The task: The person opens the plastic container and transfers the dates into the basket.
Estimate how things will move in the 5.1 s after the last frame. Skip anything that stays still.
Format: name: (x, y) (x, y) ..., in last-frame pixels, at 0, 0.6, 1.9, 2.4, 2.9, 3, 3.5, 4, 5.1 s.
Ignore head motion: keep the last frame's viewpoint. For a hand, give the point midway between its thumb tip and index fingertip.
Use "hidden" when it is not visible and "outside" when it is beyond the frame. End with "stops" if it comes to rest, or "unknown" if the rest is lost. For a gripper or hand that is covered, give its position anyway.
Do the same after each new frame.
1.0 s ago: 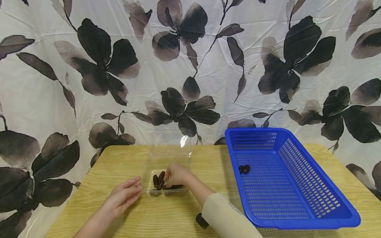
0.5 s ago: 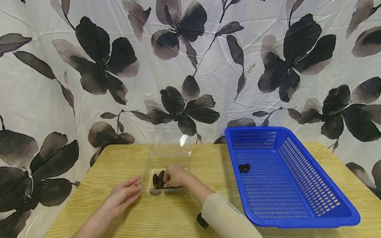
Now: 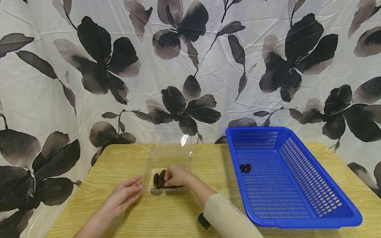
dark brown date: (167, 185) (167, 172) (165, 156) (172, 152) (190, 149) (193, 147) (211, 142) (228, 141) (253, 154)
right hand: (161, 183) (158, 174) (158, 152) (165, 148) (182, 144) (186, 143) (202, 138) (219, 137) (243, 149)

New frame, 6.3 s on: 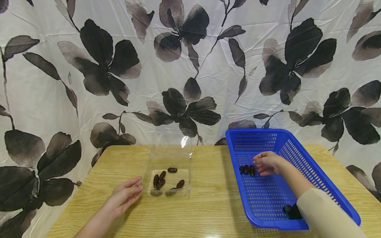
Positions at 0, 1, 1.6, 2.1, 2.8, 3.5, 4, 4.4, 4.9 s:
dark brown date: (180, 184) (180, 184) (180, 184) (180, 184) (176, 183) (172, 182) (166, 173) (164, 167) (167, 161)
right hand: (247, 162) (204, 132) (179, 159) (171, 172) (172, 180) (162, 180) (159, 169) (157, 164) (161, 156)

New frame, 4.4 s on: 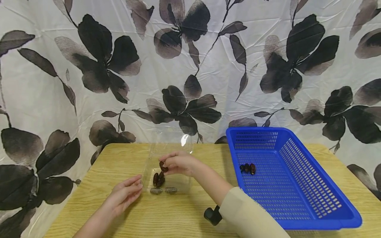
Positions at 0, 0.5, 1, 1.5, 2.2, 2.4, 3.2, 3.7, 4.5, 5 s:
dark brown date: (164, 166) (167, 159) (180, 155) (201, 150) (232, 146) (238, 147) (253, 146) (259, 159) (259, 171) (260, 172)
right hand: (157, 163) (161, 155) (173, 150) (194, 145) (224, 141) (230, 141) (245, 142) (250, 156) (253, 165) (243, 152)

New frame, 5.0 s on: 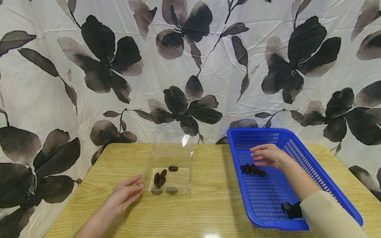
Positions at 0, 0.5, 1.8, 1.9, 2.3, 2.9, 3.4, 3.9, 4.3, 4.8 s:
dark brown date: (172, 190) (172, 190) (172, 190) (172, 190) (172, 190) (169, 188) (163, 185) (163, 176) (162, 168) (162, 158)
right hand: (244, 153) (222, 137) (168, 175) (167, 178) (164, 186) (164, 185) (157, 180) (157, 171) (157, 165) (157, 155)

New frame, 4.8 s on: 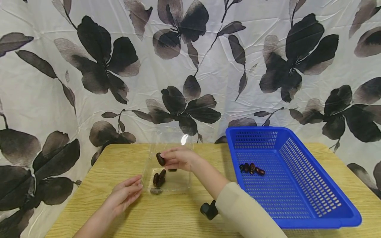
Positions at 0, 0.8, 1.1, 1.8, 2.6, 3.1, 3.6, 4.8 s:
dark brown date: (161, 159) (168, 149) (180, 146) (203, 139) (230, 141) (242, 142) (253, 144) (266, 170)
right hand: (156, 155) (164, 145) (175, 142) (199, 136) (225, 136) (237, 138) (247, 141) unknown

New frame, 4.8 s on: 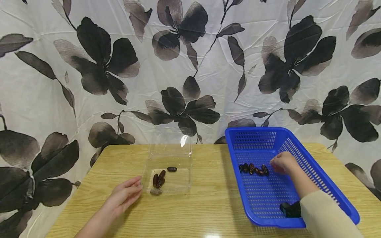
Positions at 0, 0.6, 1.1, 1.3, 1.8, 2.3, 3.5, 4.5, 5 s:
dark brown date: (161, 183) (161, 183) (161, 183) (161, 183) (161, 183) (161, 183) (160, 185) (161, 178) (158, 169)

